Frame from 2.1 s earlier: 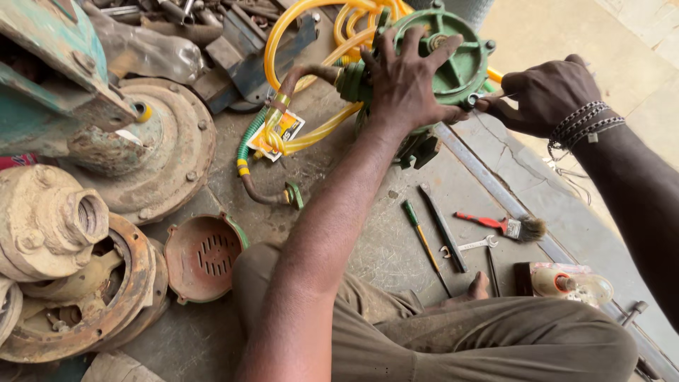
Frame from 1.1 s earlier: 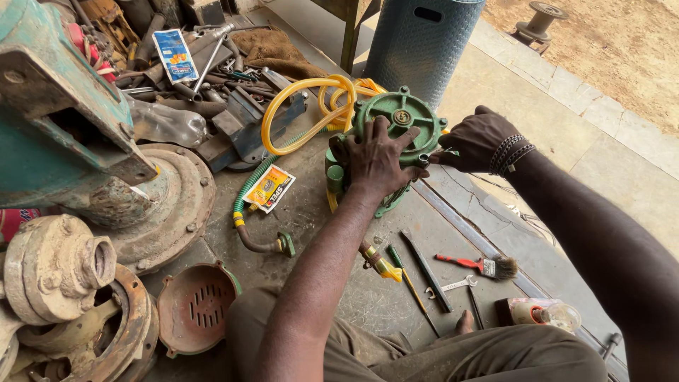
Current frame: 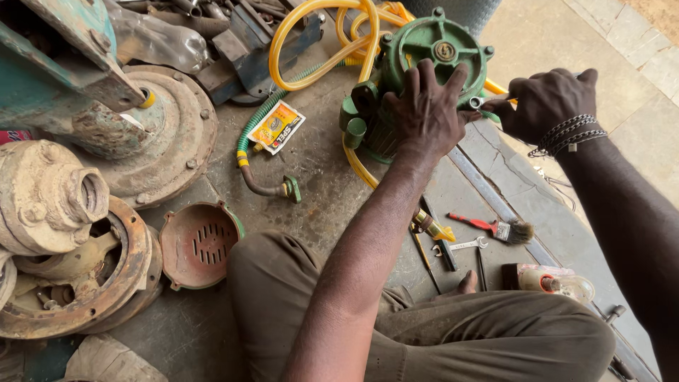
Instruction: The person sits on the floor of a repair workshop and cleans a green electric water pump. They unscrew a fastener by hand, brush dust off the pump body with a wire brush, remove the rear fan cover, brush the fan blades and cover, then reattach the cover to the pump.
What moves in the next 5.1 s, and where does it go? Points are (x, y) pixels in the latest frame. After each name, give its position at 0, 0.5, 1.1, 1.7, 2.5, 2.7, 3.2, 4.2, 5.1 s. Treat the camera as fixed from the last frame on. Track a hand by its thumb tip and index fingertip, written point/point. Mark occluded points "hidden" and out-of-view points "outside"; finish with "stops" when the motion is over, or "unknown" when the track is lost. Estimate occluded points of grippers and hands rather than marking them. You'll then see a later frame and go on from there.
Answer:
green electric water pump: (424, 76) (415, 90) (413, 88) (422, 88) stops
silver combination wrench: (509, 97) (491, 99) (513, 186) (470, 199) (510, 105) (503, 87) (501, 83) stops
left hand: (455, 116)/(461, 68) (436, 138)/(440, 61) (408, 31)/outside (471, 52)/(432, 2) (458, 123)/(453, 53) (467, 121)/(456, 53) (469, 123)/(457, 61) (466, 127)/(454, 53) (465, 128)/(456, 55)
right hand: (488, 109)/(524, 114) (468, 100)/(508, 125) (510, 172)/(503, 184) (462, 187)/(460, 199) (488, 105)/(512, 129) (474, 94)/(511, 107) (472, 97)/(505, 98) (477, 105)/(498, 85) (477, 103)/(505, 96)

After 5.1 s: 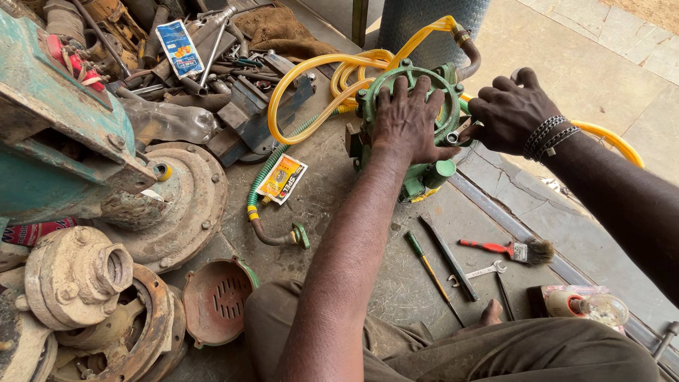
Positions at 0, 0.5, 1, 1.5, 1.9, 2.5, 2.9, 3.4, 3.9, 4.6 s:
silver combination wrench: (480, 112) (476, 127) (520, 77) (495, 79) (500, 79) (499, 82) (504, 95) (500, 237) (492, 262) (496, 259)
left hand: (454, 158)/(432, 94) (470, 145)/(433, 99) (443, 159)/(431, 99) (443, 160)/(432, 108) (452, 155)/(430, 103) (453, 155)/(433, 100) (445, 162)/(431, 99) (459, 143)/(433, 91) (462, 88)/(420, 84) (442, 119)/(421, 83)
right hand: (463, 132)/(489, 121) (466, 143)/(498, 127) (487, 89)/(520, 91) (476, 99)/(503, 85) (485, 93)/(507, 86) (486, 98)/(513, 92) (479, 116)/(518, 110) (472, 246)/(487, 242) (480, 267)/(489, 263) (468, 239)/(468, 221)

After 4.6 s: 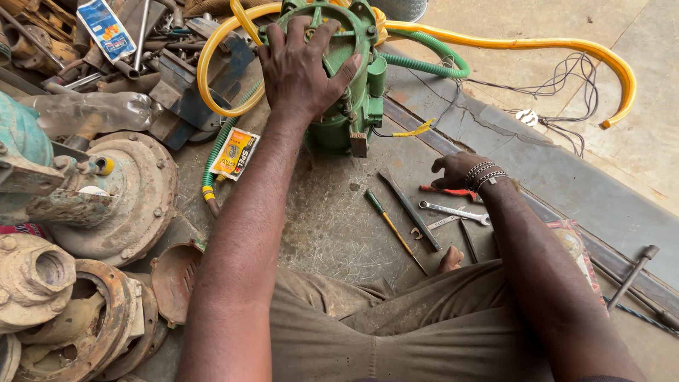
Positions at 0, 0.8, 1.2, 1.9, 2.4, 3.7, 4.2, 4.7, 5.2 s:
red-handled brush: (467, 193) (466, 174) (397, 93) (415, 49) (391, 63) (393, 121) (438, 81) (414, 128) (427, 83)
left hand: (359, 62)/(331, 23) (347, 33)/(326, 13) (342, 45)/(323, 20) (333, 60)/(322, 30) (330, 54)/(324, 28) (333, 41)/(319, 22) (359, 75)/(317, 17) (369, 45)/(306, 32) (322, 26)/(298, 4)
right hand: (429, 188)/(431, 170) (465, 174)/(460, 167) (396, 84)/(403, 77) (399, 73)/(402, 73) (386, 69)/(392, 64) (386, 121)/(396, 119) (429, 79)/(433, 82) (426, 120)/(422, 120) (419, 81)/(412, 81)

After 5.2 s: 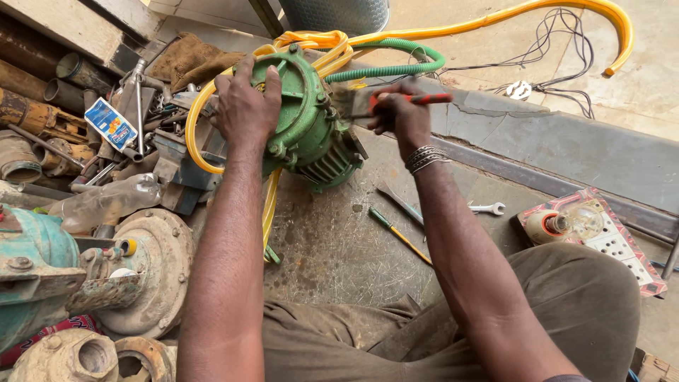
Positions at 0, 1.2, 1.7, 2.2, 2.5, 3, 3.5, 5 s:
red-handled brush: (380, 102) (384, 144) (378, 150) (376, 158) (390, 158) (400, 149) (378, 167) (355, 170)
left hand: (275, 73)/(249, 59) (267, 74)/(235, 76) (269, 67)/(234, 71) (274, 70)/(241, 68) (277, 69)/(246, 61) (282, 87)/(266, 59) (283, 95)/(258, 54) (280, 99)/(266, 54)
right hand: (381, 97)/(374, 98) (381, 149)/(378, 153) (377, 158)/(378, 153) (376, 160)/(378, 156) (388, 146)/(392, 148) (389, 139)/(395, 142) (363, 169)/(371, 174) (342, 185)/(352, 183)

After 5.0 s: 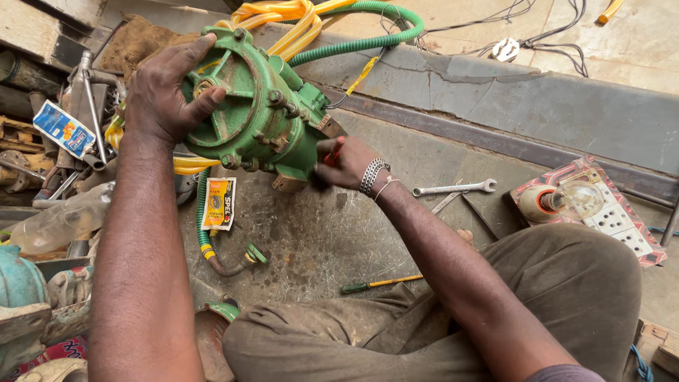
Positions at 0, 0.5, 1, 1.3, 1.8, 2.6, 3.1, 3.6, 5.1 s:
green electric water pump: (260, 111) (267, 111) (267, 107) (268, 106) (268, 105) (274, 108) (274, 114) (268, 114) (269, 110)
red-handled brush: (331, 157) (384, 134) (350, 137) (344, 130) (343, 115) (391, 92) (377, 125) (365, 147) (358, 132)
left hand: (231, 92)/(209, 38) (256, 38)/(200, 27) (269, 76)/(230, 33) (263, 73)/(230, 38) (266, 78)/(239, 40) (253, 97)/(246, 43) (269, 86)/(243, 44) (252, 91)/(232, 37) (249, 100)/(235, 48)
right hand: (319, 175)/(329, 171) (373, 140)/(383, 136) (349, 140)/(352, 135) (341, 144)/(342, 136) (337, 118)/(341, 110) (384, 101)/(388, 92) (378, 137)/(379, 131) (355, 152)/(355, 145) (351, 125)/(357, 126)

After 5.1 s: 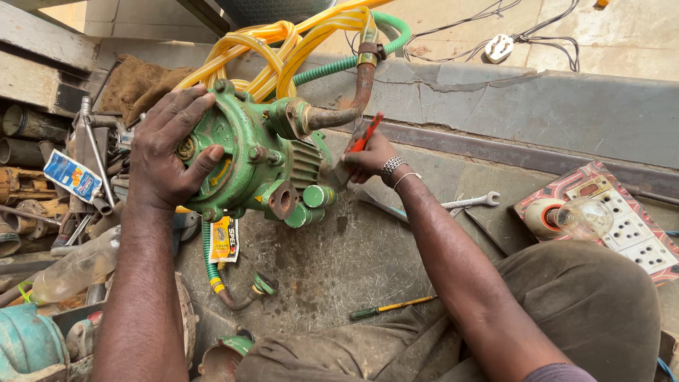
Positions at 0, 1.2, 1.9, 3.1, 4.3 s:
red-handled brush: (352, 152) (371, 124) (354, 132) (352, 123) (388, 131)
left hand: (230, 149)/(211, 98) (230, 150)/(209, 94) (230, 148)/(206, 100) (224, 148)/(204, 96) (210, 120)/(152, 99)
right hand: (345, 146)/(351, 146) (354, 128)/(355, 126) (345, 140)/(352, 137) (334, 110)/(334, 109) (380, 128)/(386, 127)

